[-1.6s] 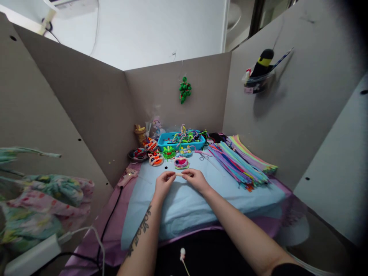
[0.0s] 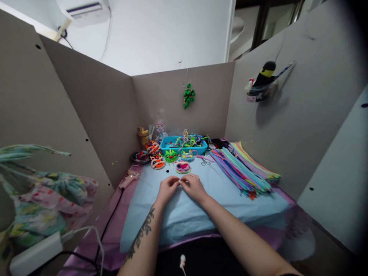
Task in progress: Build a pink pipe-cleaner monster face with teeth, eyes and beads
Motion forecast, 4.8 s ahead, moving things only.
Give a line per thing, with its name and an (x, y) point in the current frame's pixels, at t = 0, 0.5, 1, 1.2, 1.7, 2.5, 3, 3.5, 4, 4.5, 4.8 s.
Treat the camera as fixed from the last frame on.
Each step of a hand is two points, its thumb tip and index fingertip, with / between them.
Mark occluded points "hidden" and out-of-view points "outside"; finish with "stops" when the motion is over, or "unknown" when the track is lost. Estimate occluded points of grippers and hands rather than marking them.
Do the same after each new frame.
white pipe-cleaner teeth strip: (180, 180) (181, 179) (180, 179) (180, 180) (185, 173) (188, 165) (190, 164) (189, 164) (187, 166) (185, 168) (180, 173)
small black bead: (180, 166) (180, 166) (180, 166) (180, 166) (180, 166) hidden hidden (164, 171) stops
left hand: (179, 182)/(180, 180) (179, 183)/(182, 180) (179, 182)/(181, 178) (179, 183)/(182, 180) (175, 178)/(175, 170) (179, 166)/(177, 165) (175, 165)/(173, 164) (161, 164)/(159, 163) unknown
right hand: (180, 182)/(180, 182) (182, 181)/(181, 182) (181, 181)/(180, 181) (182, 181)/(180, 182) (187, 174)/(185, 175) (188, 165)/(187, 166) (191, 164)/(189, 165) (190, 165)/(189, 166) (187, 160)/(187, 162) (187, 167)/(185, 167) (182, 172)/(180, 172)

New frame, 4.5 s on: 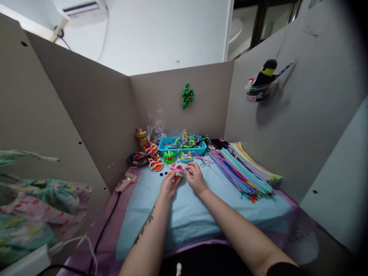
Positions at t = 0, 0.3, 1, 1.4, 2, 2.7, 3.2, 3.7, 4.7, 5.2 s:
white pipe-cleaner teeth strip: (184, 170) (179, 175) (178, 175) stops
left hand: (176, 170)/(177, 170) (178, 174)/(177, 176) (181, 176)/(178, 178) (181, 177)/(179, 177) (182, 177)/(179, 177) (181, 178)/(179, 177) (181, 177)/(180, 177) (181, 177)/(179, 178) (174, 174)/(176, 172) (179, 176)/(178, 171)
right hand: (186, 170)/(184, 169) (181, 175)/(179, 174) stops

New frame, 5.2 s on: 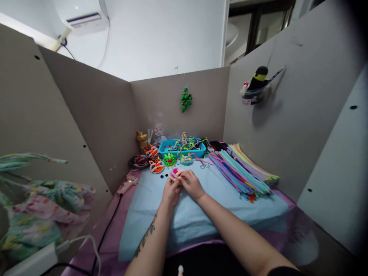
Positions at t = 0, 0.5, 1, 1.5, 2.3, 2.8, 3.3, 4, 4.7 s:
left hand: (180, 178)/(178, 172) (170, 174)/(173, 172) (169, 175)/(171, 171) (174, 175)/(174, 172) (171, 175)/(171, 174) stops
right hand: (181, 178)/(179, 177) (184, 175)/(182, 174) (182, 173)/(184, 174) (184, 173)/(186, 173) (179, 180)/(180, 179) (183, 178)/(182, 177) (186, 175)/(186, 177) (183, 175)/(183, 177) (185, 177)/(182, 177)

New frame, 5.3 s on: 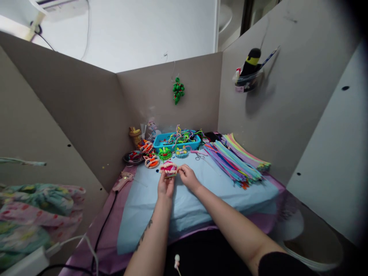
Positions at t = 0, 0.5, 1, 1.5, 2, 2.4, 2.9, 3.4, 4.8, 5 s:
right hand: (180, 170)/(177, 173) (177, 172)/(175, 171) (179, 170)/(178, 171) (181, 167)/(180, 170) (175, 177)/(176, 176) (172, 180)/(173, 177) (179, 173)/(177, 173) (183, 170)/(181, 170) stops

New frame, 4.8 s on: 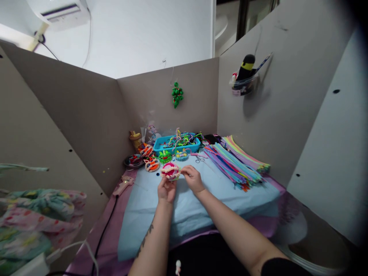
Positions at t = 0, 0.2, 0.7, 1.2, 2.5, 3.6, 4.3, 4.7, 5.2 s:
left hand: (166, 174)/(165, 171) (167, 174)/(166, 171) (169, 174)/(167, 170) (172, 174)/(171, 170) (177, 176)/(174, 172) (178, 175)/(173, 173) (166, 173)/(167, 171) (170, 173)/(169, 174) (172, 174)/(170, 175)
right hand: (183, 172)/(179, 173) (183, 172)/(179, 173) (181, 170)/(182, 170) (183, 169)/(186, 168) (179, 174)/(176, 173) stops

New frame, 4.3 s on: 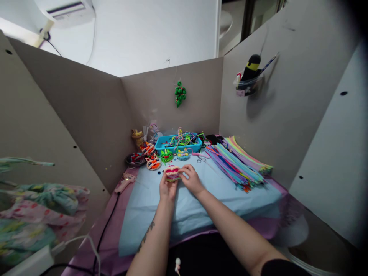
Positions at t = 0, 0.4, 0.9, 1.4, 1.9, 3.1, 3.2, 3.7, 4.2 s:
left hand: (168, 171)/(169, 169) (171, 172)/(170, 172) (174, 173)/(171, 173) (176, 173)/(171, 175) stops

